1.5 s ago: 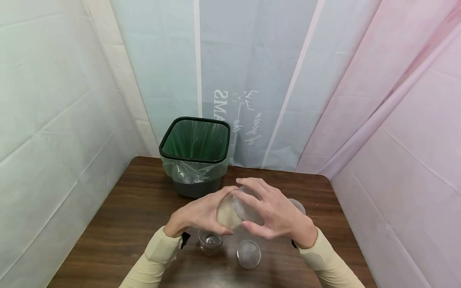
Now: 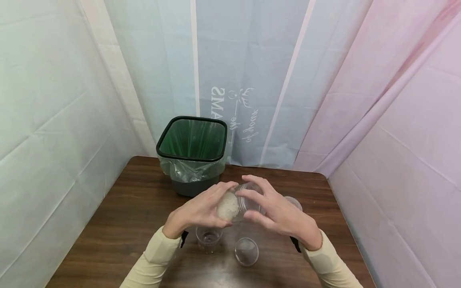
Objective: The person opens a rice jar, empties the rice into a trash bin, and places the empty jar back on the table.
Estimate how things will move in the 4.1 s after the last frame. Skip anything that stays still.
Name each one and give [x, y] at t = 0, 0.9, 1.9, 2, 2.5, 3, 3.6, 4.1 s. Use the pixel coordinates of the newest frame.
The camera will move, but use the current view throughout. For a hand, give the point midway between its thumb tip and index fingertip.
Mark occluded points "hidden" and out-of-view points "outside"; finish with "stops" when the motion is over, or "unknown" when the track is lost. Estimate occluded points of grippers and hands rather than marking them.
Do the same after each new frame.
clear plastic rice jar: [234, 204] [233, 196] [223, 202] [222, 204] [220, 201] [220, 190] [217, 176] [213, 166]
clear round jar lid: [250, 201] [251, 192] [237, 198] [237, 200] [239, 196] [250, 194] [258, 199] [259, 204]
left hand: [238, 206] [236, 199] [228, 205] [227, 207] [226, 206] [221, 194] [217, 180] [211, 170]
right hand: [243, 208] [246, 192] [231, 202] [230, 206] [236, 201] [248, 192] [258, 196] [258, 202]

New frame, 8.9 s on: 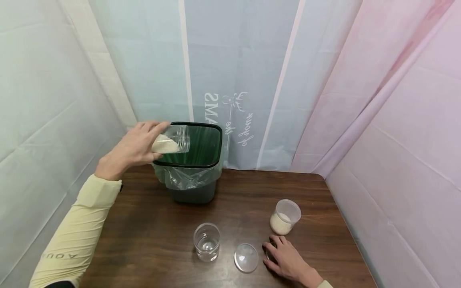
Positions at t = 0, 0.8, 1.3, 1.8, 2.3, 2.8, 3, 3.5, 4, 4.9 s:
clear plastic rice jar: [170, 140] [172, 146] [172, 144] [172, 145] [172, 145] [173, 144] [173, 143] [174, 144] [173, 145] [182, 153]
left hand: [166, 140] [168, 144] [167, 141] [167, 142] [167, 142] [167, 138] [167, 137] [167, 138] [168, 138] [181, 149]

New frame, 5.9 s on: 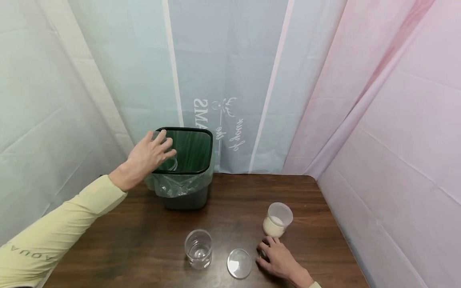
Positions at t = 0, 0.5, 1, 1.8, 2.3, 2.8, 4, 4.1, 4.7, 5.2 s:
clear plastic rice jar: [163, 157] [161, 152] [162, 151] [156, 155] [150, 165] [146, 175] [155, 220] [155, 222] [160, 235] [164, 240]
left hand: [163, 152] [161, 148] [157, 147] [154, 154] [151, 167] [149, 178] [159, 220] [159, 222] [164, 236] [167, 242]
right hand: [261, 259] [263, 258] [260, 259] [261, 260] [261, 253] [263, 241] [266, 224] [266, 223] [269, 219] [271, 218]

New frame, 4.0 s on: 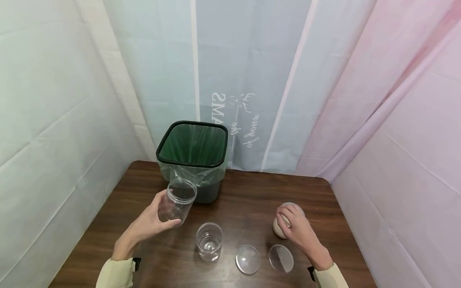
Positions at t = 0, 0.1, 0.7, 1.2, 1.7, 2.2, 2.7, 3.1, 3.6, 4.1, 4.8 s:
clear plastic rice jar: [177, 202] [177, 206] [179, 221] [182, 227] [181, 233] stops
clear plastic rice jar: [286, 221] [286, 221] [286, 221] [286, 221] [286, 221] [286, 221] [284, 221] [283, 219] [279, 214] [273, 208] [262, 201]
translucent round jar lid: [290, 214] [290, 214] [290, 214] [290, 214] [290, 214] [291, 213] [290, 212] [290, 210] [289, 206] [285, 200] [276, 191]
left hand: [177, 207] [177, 210] [180, 225] [182, 231] [182, 235] [180, 236] [176, 238] [162, 231] [166, 208] [189, 202] [224, 195]
right hand: [281, 217] [281, 217] [284, 214] [286, 213] [286, 212] [285, 212] [284, 212] [285, 209] [286, 205] [281, 198] [271, 189]

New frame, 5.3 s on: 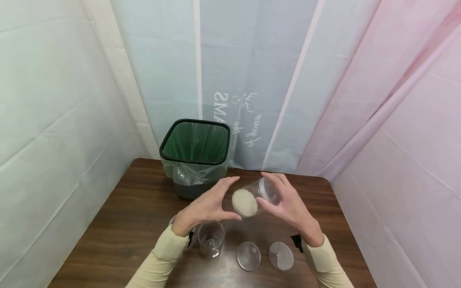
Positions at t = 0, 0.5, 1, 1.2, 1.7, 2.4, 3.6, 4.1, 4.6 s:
clear plastic rice jar: [254, 198] [248, 200] [248, 203] [246, 208] [242, 216] [239, 203] [241, 209] stops
translucent round jar lid: [269, 190] [263, 191] [262, 194] [259, 198] [253, 208] [255, 199] [256, 204] stops
left hand: [242, 200] [251, 204] [251, 208] [250, 212] [245, 221] [241, 204] [243, 211] stops
right hand: [264, 188] [257, 190] [257, 191] [253, 194] [247, 206] [250, 191] [249, 210] [252, 193] [252, 201]

